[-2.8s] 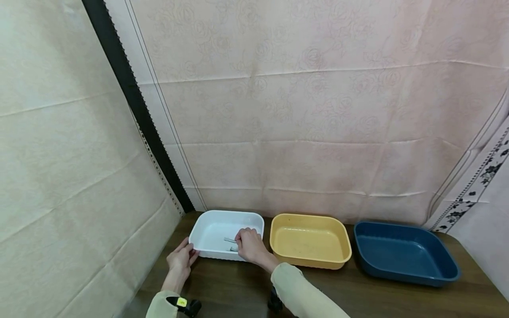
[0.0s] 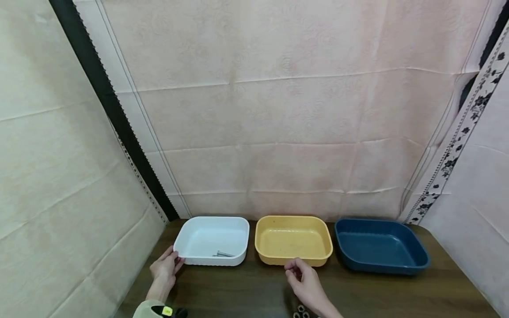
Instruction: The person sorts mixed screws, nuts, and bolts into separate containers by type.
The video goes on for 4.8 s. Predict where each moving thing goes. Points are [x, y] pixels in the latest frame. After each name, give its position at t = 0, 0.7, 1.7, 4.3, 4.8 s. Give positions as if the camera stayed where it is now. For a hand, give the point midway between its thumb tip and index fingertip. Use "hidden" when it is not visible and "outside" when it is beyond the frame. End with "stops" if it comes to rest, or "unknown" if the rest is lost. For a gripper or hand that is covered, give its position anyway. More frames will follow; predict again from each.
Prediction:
silver hex nut: hidden hidden outside outside [320, 305]
left hand: [173, 249] [167, 250] [231, 256] [257, 247] [257, 247]
right hand: [284, 271] [296, 279] [310, 285] unknown

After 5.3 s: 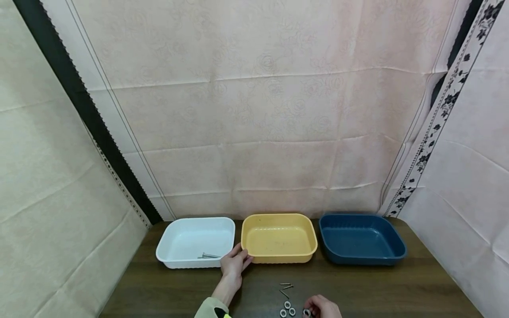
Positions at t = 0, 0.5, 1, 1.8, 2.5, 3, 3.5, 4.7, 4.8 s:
silver hex nut: [305, 286] [305, 273] [298, 253] [289, 241] [287, 252] stops

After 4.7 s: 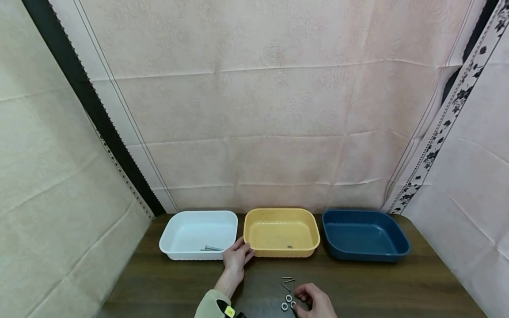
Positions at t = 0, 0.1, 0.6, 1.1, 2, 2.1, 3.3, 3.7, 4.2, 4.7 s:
silver hex nut: [293, 305] [293, 305] [293, 305] [293, 305] [295, 304] [297, 301] [294, 243] [292, 239] [293, 239] hidden
right hand: [291, 301] [291, 301] [291, 303] [290, 304] [293, 305] [293, 302] [293, 245] [290, 241] stops

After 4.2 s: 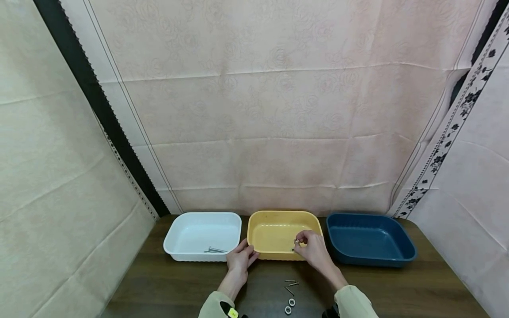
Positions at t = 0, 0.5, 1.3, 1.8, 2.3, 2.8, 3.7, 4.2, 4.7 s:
silver hex nut: [297, 242] hidden hidden [311, 242] stops
right hand: [294, 243] [295, 241] [298, 250] [297, 260] [297, 278] [295, 289] [291, 300] [288, 302] [288, 304]

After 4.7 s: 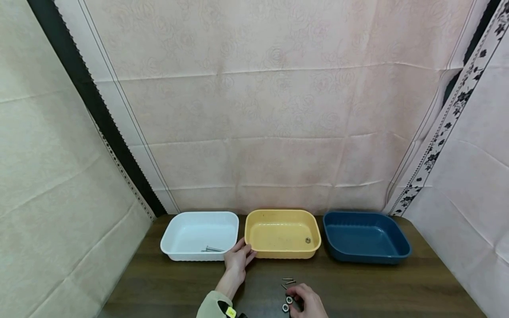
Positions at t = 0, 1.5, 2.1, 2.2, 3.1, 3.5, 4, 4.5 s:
silver hex nut: [289, 300] [298, 276] [298, 256] [297, 254] [292, 240] stops
right hand: [285, 302] [293, 277] [293, 258] [293, 255] [289, 241] stops

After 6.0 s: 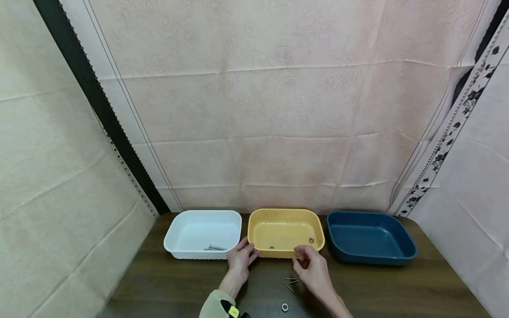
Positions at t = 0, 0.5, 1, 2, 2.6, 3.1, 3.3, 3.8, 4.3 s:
silver hex nut: [285, 307] [285, 307] [285, 307] [285, 307] [285, 307] [287, 306] [290, 297] [295, 269] [292, 245]
right hand: [293, 257] [292, 272] [291, 287] [283, 305] [281, 307] [283, 307] [285, 298] [292, 270] [289, 247]

